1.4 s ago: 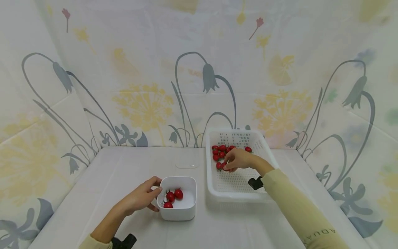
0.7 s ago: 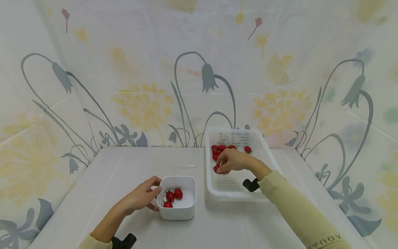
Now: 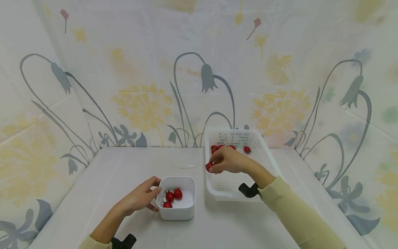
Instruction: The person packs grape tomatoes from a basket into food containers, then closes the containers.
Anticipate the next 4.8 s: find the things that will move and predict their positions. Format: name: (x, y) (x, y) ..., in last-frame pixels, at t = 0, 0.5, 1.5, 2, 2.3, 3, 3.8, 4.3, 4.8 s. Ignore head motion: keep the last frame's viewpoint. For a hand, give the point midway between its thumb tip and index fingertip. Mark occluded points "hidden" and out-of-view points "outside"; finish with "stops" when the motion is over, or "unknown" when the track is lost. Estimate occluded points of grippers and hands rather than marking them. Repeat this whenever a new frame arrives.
red grape tomato: (209, 167) (194, 178) hidden hidden hidden hidden hidden hidden hidden
right hand: (211, 169) (195, 179) (171, 202) (173, 205) (175, 204) (188, 191) (225, 154) (236, 154) (237, 160)

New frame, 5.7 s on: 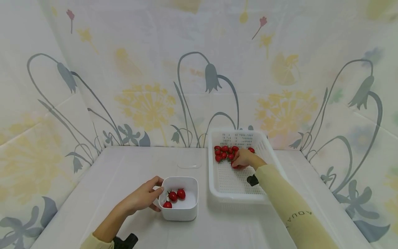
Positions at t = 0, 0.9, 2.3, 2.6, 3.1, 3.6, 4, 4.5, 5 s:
red grape tomato: (236, 165) (233, 162) (216, 164) (209, 169) (193, 181) (182, 189) (178, 193) (175, 200) (176, 202)
right hand: (234, 165) (232, 162) (218, 165) (210, 170) (194, 182) (184, 190) (180, 194) (175, 202) (176, 202)

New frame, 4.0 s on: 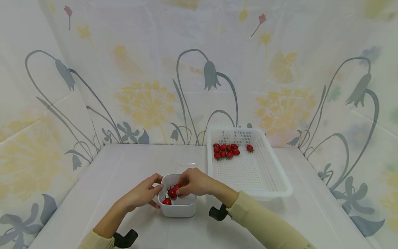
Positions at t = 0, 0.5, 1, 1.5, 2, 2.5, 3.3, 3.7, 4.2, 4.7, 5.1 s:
red grape tomato: (177, 190) (175, 196) (176, 198) stops
right hand: (179, 191) (175, 199) (176, 198) (176, 197) (185, 187) (199, 178) (231, 154) (239, 146) (239, 149) (237, 153) (236, 155)

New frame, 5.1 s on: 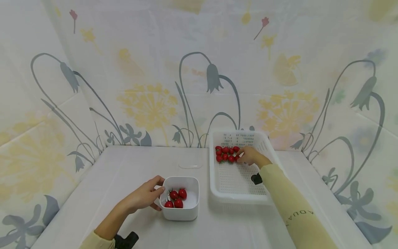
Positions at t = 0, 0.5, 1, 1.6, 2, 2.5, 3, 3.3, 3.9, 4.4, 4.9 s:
red grape tomato: (238, 158) (238, 162) (239, 165) (239, 166) (238, 163) (233, 160) (227, 161) (220, 165) (203, 176) (192, 184) (184, 187)
right hand: (239, 158) (239, 160) (239, 165) (239, 165) (238, 162) (234, 159) (228, 160) (221, 164) (204, 175) (193, 183) (184, 186)

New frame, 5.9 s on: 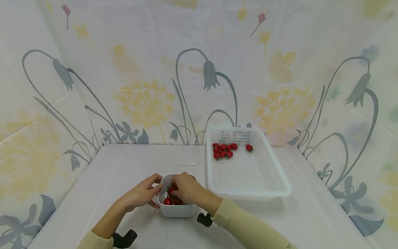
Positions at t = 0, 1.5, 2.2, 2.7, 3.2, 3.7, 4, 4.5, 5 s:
red grape tomato: (229, 154) (229, 154) (229, 154) (229, 154) (229, 154) (229, 154) (229, 154) (229, 160) (227, 164)
right hand: (173, 191) (193, 181) (213, 173) (229, 164) (238, 154) (235, 154) (233, 156) (231, 159) (229, 165)

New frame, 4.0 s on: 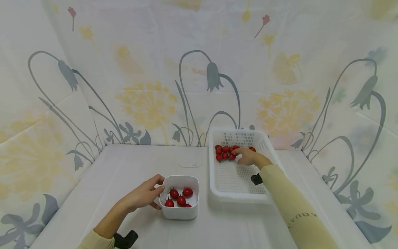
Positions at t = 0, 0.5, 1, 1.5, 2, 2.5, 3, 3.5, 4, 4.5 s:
red grape tomato: (232, 157) (232, 162) (230, 166) (225, 167) (221, 168) (218, 171) (216, 170) (207, 170) (191, 179) (178, 184)
right hand: (236, 158) (234, 162) (231, 167) (227, 167) (223, 170) (221, 172) (218, 172) (210, 172) (193, 180) (180, 186)

